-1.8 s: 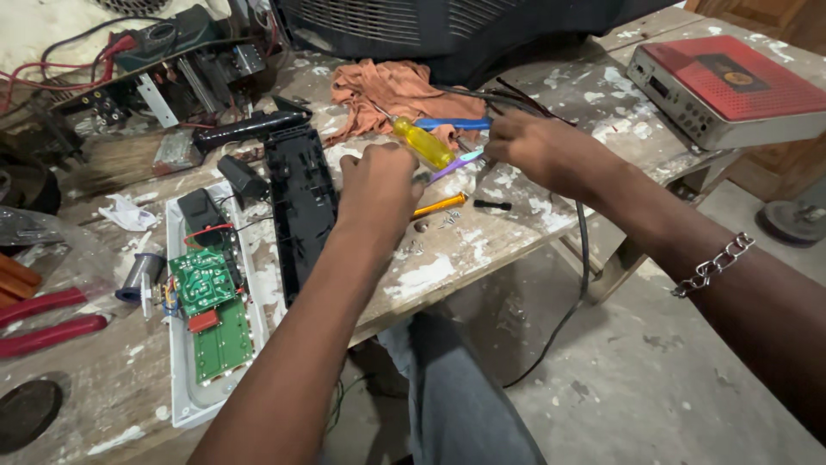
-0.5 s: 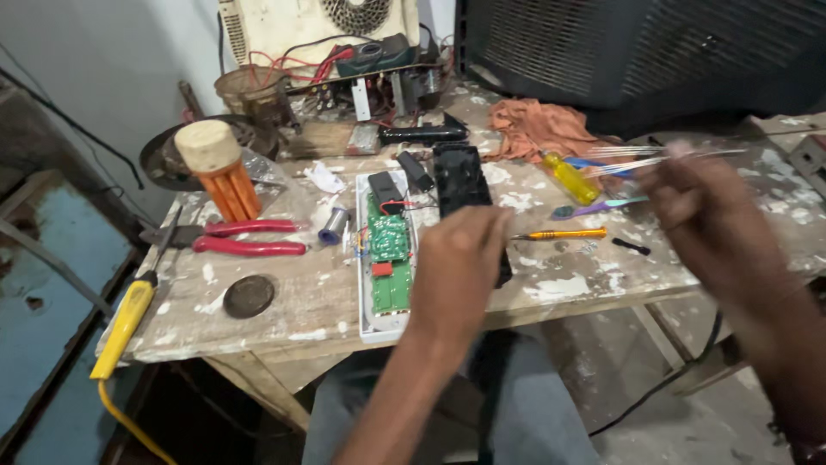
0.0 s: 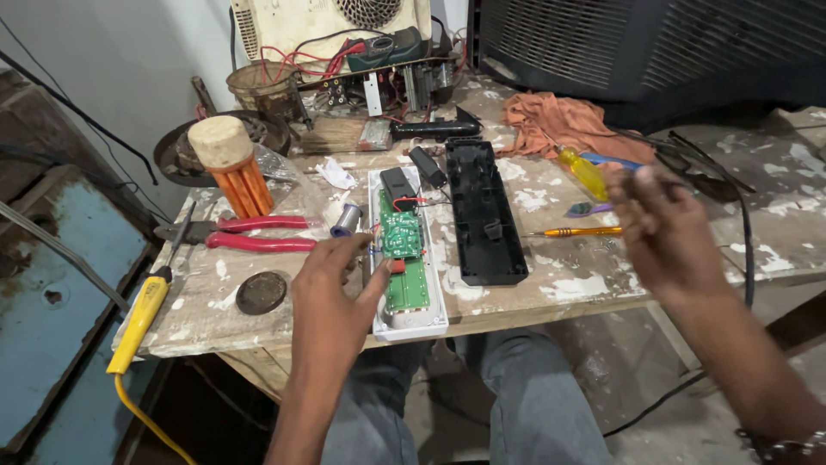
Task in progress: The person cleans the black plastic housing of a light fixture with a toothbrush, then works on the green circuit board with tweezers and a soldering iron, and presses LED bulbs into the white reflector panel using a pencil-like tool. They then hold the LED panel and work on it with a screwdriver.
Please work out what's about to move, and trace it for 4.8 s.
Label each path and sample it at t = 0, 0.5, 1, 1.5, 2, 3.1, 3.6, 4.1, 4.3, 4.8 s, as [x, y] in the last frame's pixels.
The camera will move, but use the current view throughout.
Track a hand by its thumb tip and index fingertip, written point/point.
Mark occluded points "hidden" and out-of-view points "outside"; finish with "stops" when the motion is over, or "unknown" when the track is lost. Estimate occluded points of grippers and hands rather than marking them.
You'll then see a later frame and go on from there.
metal tweezers: [632, 166] [585, 181] [579, 203] [560, 223] [518, 219] [528, 207] [475, 233] [487, 226] [472, 221] [464, 216]
small square green circuit board: [400, 236] [402, 238] [398, 229] [397, 226] [397, 229] [396, 226] [393, 220] [389, 211] stops
left hand: [385, 264]/[369, 232] [419, 269]/[400, 198] [420, 258]/[394, 196] [415, 248]/[396, 193] [416, 254]/[398, 198] [415, 246]/[394, 195] [414, 234]/[395, 193] [402, 226]/[389, 188] stops
right hand: [645, 176]/[642, 173] [585, 182]/[598, 172] [588, 206]/[588, 199] [561, 226]/[565, 217] [504, 232]/[511, 216] [519, 218]/[515, 214] [466, 245]/[473, 233] [473, 235]/[475, 228] [466, 229]/[466, 222] [461, 220]/[459, 218]

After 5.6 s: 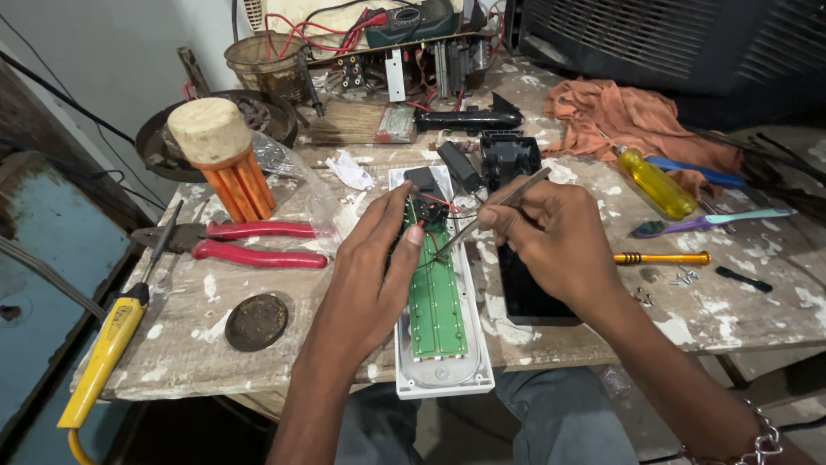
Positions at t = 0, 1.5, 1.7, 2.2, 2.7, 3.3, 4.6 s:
metal tweezers: [490, 213] [484, 206] [479, 203] [483, 248] [518, 245] [536, 261] [547, 260]
small square green circuit board: [419, 217] [418, 216] [419, 216] [420, 217] [412, 234] [419, 245] [420, 253]
left hand: [415, 228]/[407, 186] [412, 227]/[404, 186] [409, 227]/[405, 187] [412, 224]/[404, 183] [432, 237]/[409, 182] [444, 259]/[413, 186] [421, 341]/[403, 292]
right hand: [485, 214]/[485, 221] [473, 210]/[473, 202] [470, 210]/[474, 206] [461, 268]/[457, 256] [491, 248]/[496, 238] [512, 256]/[521, 248] [522, 243]/[526, 245]

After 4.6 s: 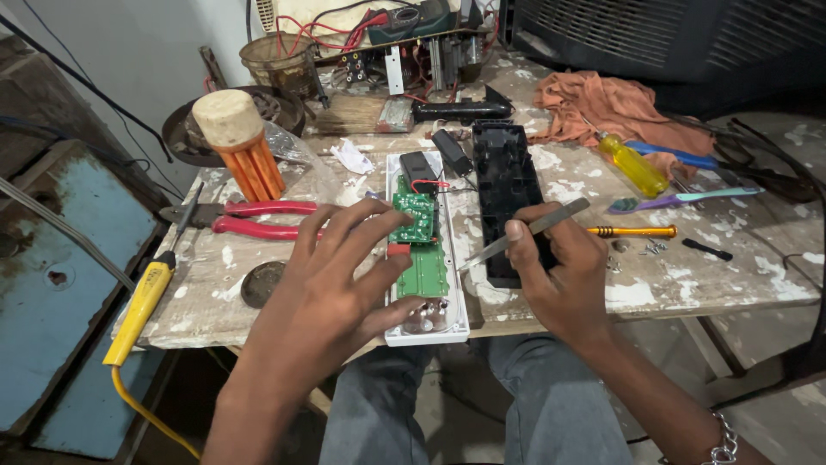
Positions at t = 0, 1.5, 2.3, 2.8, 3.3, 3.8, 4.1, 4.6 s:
metal tweezers: [525, 232] [641, 184] [601, 166] stops
black battery: [417, 169] [417, 169] [417, 169] [417, 169] [417, 169] [412, 175] [413, 167] [425, 149]
left hand: [416, 312]/[399, 266] [551, 198]/[550, 184] [499, 174]/[502, 149] [382, 201]/[376, 176] [413, 275]/[410, 199] [423, 282]/[417, 213] [423, 273]/[416, 214] [434, 271]/[424, 214]
right hand: [511, 224]/[515, 227] [616, 196]/[615, 189] [597, 187]/[608, 176] [572, 169]/[571, 159] [439, 172]/[421, 136] [443, 206]/[407, 174] [443, 200]/[408, 164] [434, 187]/[421, 144]

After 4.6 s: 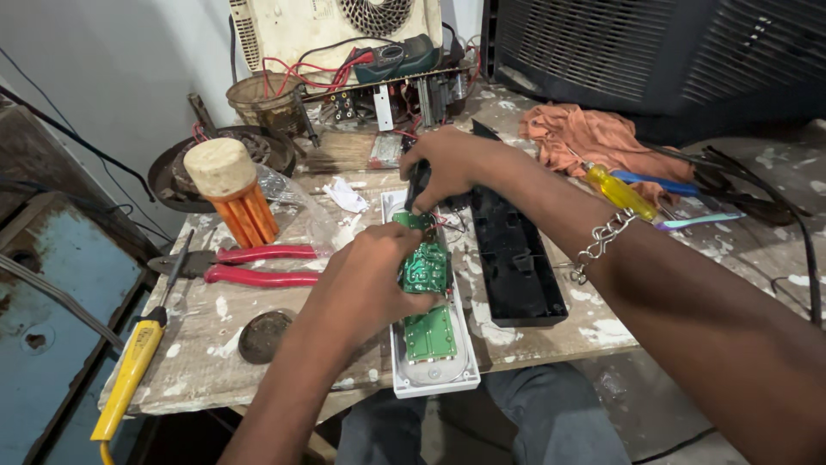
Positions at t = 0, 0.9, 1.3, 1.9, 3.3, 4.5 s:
small square green circuit board: [425, 269] [417, 250] [420, 224] [447, 177] [675, 149] [573, 197]
long green LED circuit board: [427, 323] [425, 308] [426, 297] [442, 278] [614, 241] [562, 260]
black battery: [417, 183] [421, 179] [427, 146] [463, 96] [675, 119] [603, 177]
black battery: hidden [445, 201] [451, 174] [481, 132] hidden hidden
left hand: [431, 304]/[418, 246] [428, 281]/[409, 225] [429, 253]/[405, 192] [458, 213]/[425, 134] [645, 185]/[618, 132] [564, 228]/[542, 204]
right hand: [424, 215]/[409, 174] [424, 211]/[414, 180] [427, 180]/[414, 146] [450, 139]/[435, 92] [640, 153]/[608, 126] [562, 198]/[545, 178]

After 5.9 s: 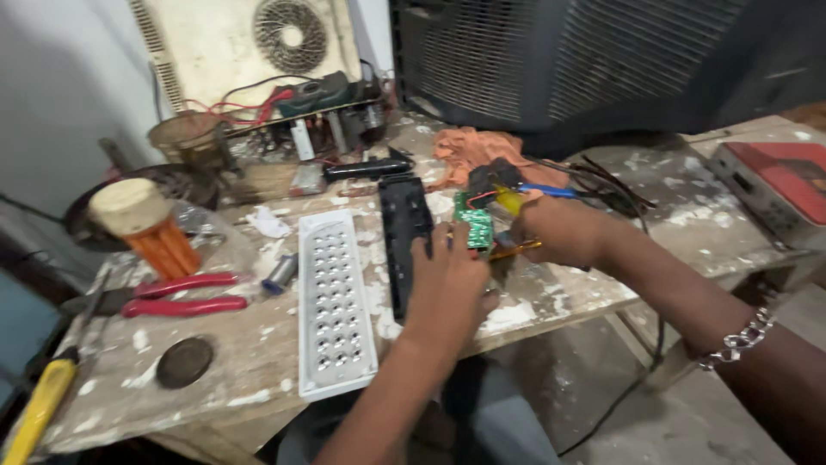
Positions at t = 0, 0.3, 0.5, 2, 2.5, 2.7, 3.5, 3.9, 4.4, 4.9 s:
long green LED circuit board: [463, 207] [464, 202] hidden [476, 252] stops
orange precision screwdriver: [515, 251] [512, 236] [513, 223] [344, 244] [369, 266] [354, 290] [358, 315] [341, 311] [321, 324] [322, 321]
white LED reflector housing: [334, 302] [334, 302] [334, 302] [334, 302] [341, 299] [342, 300] [348, 296] [350, 294] [348, 286] [351, 282]
left hand: [494, 302]/[477, 267] [489, 290]/[478, 272] [485, 273]/[481, 263] [359, 297]/[359, 287] [396, 397]/[318, 271] [398, 407]/[315, 273] [403, 399]/[321, 272] [400, 398]/[317, 272] [391, 374]/[321, 256] [388, 365]/[321, 255]
right hand: [530, 260]/[518, 250] [534, 236]/[522, 222] [534, 215]/[523, 203] [365, 246]/[378, 195] [425, 257]/[445, 214] [416, 296]/[434, 246] [418, 320]/[433, 280] [401, 318]/[417, 274] [362, 311]/[373, 258] [357, 297]/[364, 252]

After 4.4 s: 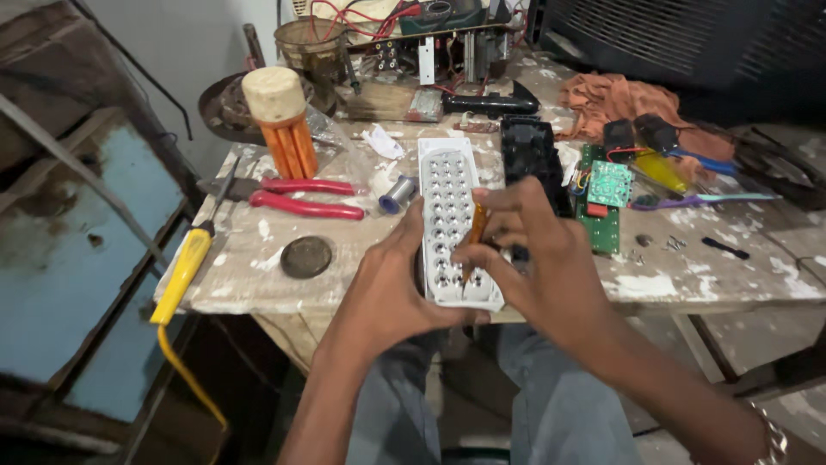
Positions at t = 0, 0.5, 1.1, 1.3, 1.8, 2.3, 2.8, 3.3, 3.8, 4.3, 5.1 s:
orange precision screwdriver: [474, 243] [465, 235] [473, 230] [469, 234] [464, 242] [469, 234] [484, 232] [497, 209] [500, 211] [502, 213] [484, 244]
white LED reflector housing: [453, 222] [450, 220] [454, 220] [453, 220] [452, 219] [453, 219] [461, 217] [468, 210] [468, 210] [468, 210] [459, 225]
left hand: [477, 319]/[425, 188] [474, 310]/[420, 188] [474, 310]/[424, 191] [471, 311]/[426, 195] [472, 308]/[431, 190] [474, 307]/[438, 199] [483, 306]/[440, 200] [307, 237]/[273, 179] outside outside [489, 323]/[422, 183]
right hand: [464, 250]/[488, 198] [459, 235]/[476, 191] [465, 238]/[484, 193] [457, 251]/[479, 194] [466, 252]/[468, 205] [459, 240]/[474, 197] [489, 233]/[502, 200] [482, 221]/[484, 196] [454, 225]/[460, 196] [478, 236]/[492, 198] [483, 247]/[497, 203]

